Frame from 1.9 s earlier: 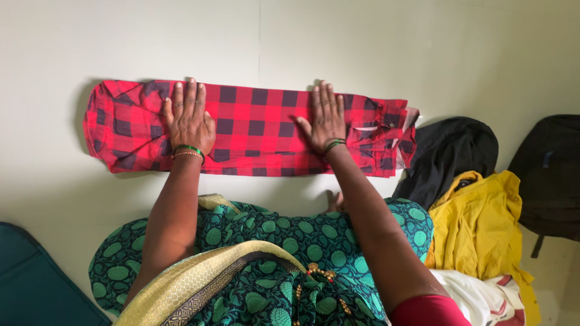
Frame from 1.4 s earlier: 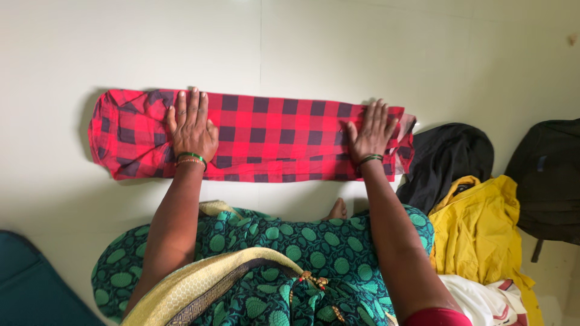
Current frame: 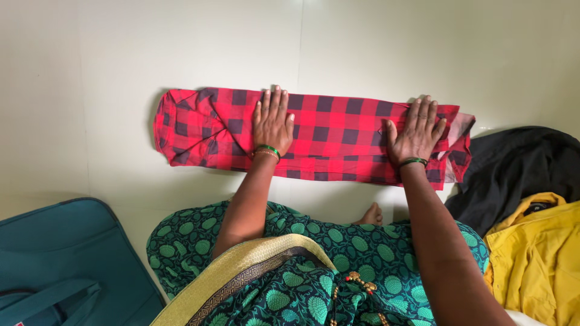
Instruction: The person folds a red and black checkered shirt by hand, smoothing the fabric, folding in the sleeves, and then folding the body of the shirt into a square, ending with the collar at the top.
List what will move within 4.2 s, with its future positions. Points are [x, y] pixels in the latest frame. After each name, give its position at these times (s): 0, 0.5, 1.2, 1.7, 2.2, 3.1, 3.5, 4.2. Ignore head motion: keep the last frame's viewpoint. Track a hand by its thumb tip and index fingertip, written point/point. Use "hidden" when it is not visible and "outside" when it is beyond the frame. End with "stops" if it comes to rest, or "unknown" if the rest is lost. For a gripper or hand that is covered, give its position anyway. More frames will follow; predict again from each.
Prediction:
left hand: [292, 114]/[284, 90] [242, 92]/[227, 67] [261, 132]/[254, 109] [240, 133]/[229, 109] [248, 138]/[230, 112] [245, 136]/[225, 110] [264, 126]/[252, 99] [257, 110]/[244, 89]
right hand: [388, 120]/[421, 98] [388, 119]/[420, 96] [387, 118]/[421, 95] [388, 118]/[420, 96] [284, 135]/[301, 106] [367, 169]/[374, 138] [399, 135]/[414, 114] [382, 145]/[406, 116]

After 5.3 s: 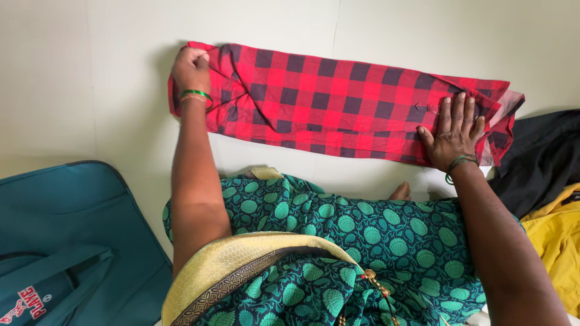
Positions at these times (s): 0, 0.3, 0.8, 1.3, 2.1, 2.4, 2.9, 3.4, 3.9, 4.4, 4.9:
red and black checkered shirt: [340, 106] [340, 106] [334, 101] [334, 101] [334, 101] [334, 101] [333, 106] [330, 109] [337, 120] [299, 108] [311, 109]
left hand: [204, 56]/[203, 55] [201, 52]/[199, 53] [264, 77]/[254, 50] [276, 121]/[260, 92] [344, 169]/[350, 147] [361, 163]/[358, 135] [364, 165]/[359, 139] [379, 152]/[368, 126] [400, 144]/[400, 119] [337, 109]/[335, 112] [332, 123]/[330, 113]
right hand: [419, 128]/[448, 98] [420, 127]/[449, 97] [419, 127]/[448, 96] [429, 126]/[450, 99] [474, 104]/[527, 96] [468, 112]/[527, 101] [469, 121]/[493, 119] [463, 124]/[476, 114] [458, 119]/[479, 102] [427, 130]/[440, 114] [437, 130]/[448, 118]

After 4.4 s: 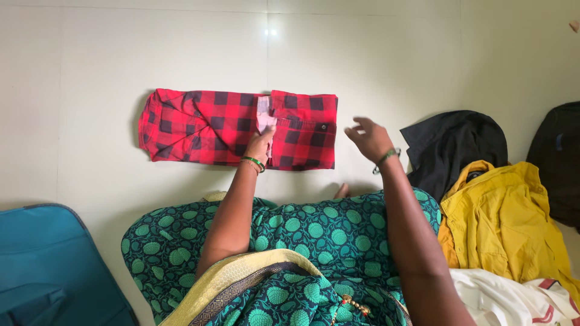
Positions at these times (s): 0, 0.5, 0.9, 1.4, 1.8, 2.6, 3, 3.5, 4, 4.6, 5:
red and black checkered shirt: [239, 129] [247, 127] [272, 126] [272, 126] [272, 126] [272, 126] [250, 131] [251, 138] [230, 131] [230, 124] [236, 123]
left hand: [273, 126]/[273, 129] [270, 139]/[268, 131] [311, 135]/[303, 114] [334, 131]/[332, 107] [336, 115]/[339, 98] [307, 112]/[300, 91] [282, 142]/[265, 123] [299, 142]/[282, 121] [258, 119]/[271, 115] [229, 118]/[231, 105] [199, 122]/[192, 109]
right hand: [344, 132]/[355, 119] [356, 132]/[365, 122] [365, 125]/[368, 116] [366, 124]/[369, 114] [344, 142]/[343, 139] [339, 150]/[337, 150] [323, 138]/[336, 135] [340, 136]/[347, 134] [282, 126]/[292, 114] [308, 163]/[312, 154] [310, 164]/[312, 160]

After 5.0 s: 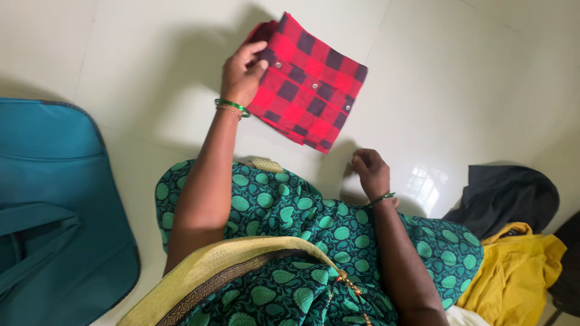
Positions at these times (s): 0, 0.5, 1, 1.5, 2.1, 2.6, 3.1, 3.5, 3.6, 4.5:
red and black checkered shirt: [304, 84] [284, 76] [292, 85] [321, 127] [316, 122] [321, 128] [313, 123] [317, 118] stops
left hand: [263, 65]/[262, 47] [252, 74]/[245, 45] [261, 73]/[260, 63] [288, 95]/[293, 86] [271, 128]/[256, 113] [276, 129]/[261, 114] [280, 82]/[271, 77] [268, 76]/[262, 65] [268, 71]/[266, 64] [298, 52]/[293, 61]
right hand: [357, 157]/[359, 152] [348, 136]/[353, 132] [323, 97]/[329, 90] [316, 204]/[306, 179] [355, 156]/[365, 147] [353, 154]/[361, 144] [353, 88]/[353, 89] [367, 93]/[379, 83] [358, 109]/[369, 92] [325, 136]/[321, 117]

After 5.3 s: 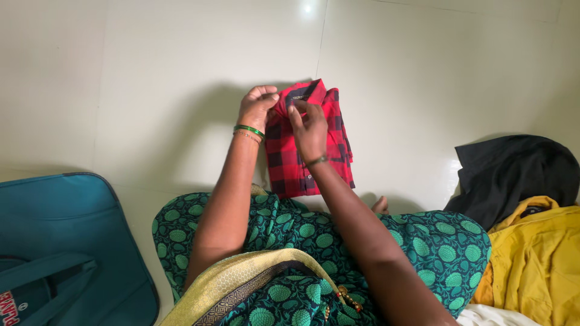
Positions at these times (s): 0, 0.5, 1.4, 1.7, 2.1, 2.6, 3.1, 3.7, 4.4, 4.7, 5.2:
left hand: [276, 96]/[273, 90] [278, 95]/[274, 90] [270, 96]/[266, 86] [268, 91]/[262, 78] [269, 95]/[261, 82] [267, 99]/[263, 78] [271, 97]/[262, 86] [268, 100]/[263, 95] [276, 94]/[269, 89] [274, 96]/[270, 96] [266, 93]/[267, 84]
right hand: [293, 111]/[297, 110] [286, 110]/[288, 101] [294, 115]/[290, 109] [289, 120]/[287, 105] [286, 117]/[287, 101] [273, 112]/[279, 97] [290, 99]/[288, 100] [295, 93]/[296, 95] [286, 95]/[277, 80] [286, 89]/[283, 88] [289, 77]/[286, 73]

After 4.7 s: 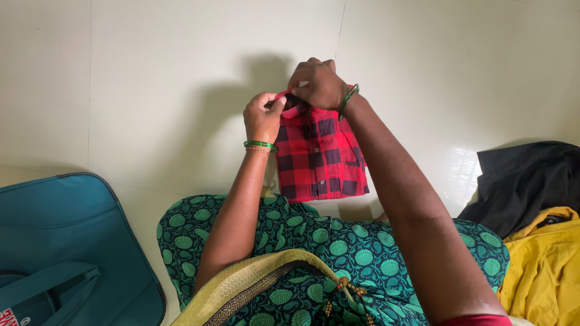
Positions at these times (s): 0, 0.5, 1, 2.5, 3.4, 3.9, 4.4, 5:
left hand: [283, 99]/[279, 98] [274, 95]/[275, 85] [273, 99]/[270, 83] [283, 108]/[285, 109] [265, 109]/[268, 90] [319, 161]/[320, 135] [304, 157]/[298, 135] [264, 95]/[262, 95]
right hand: [296, 93]/[293, 91] [300, 80]/[296, 75] [296, 122]/[292, 117] [327, 97]/[332, 95] [361, 103]/[363, 89] [357, 124]/[370, 100] [320, 153]/[325, 128] [294, 114]/[297, 109]

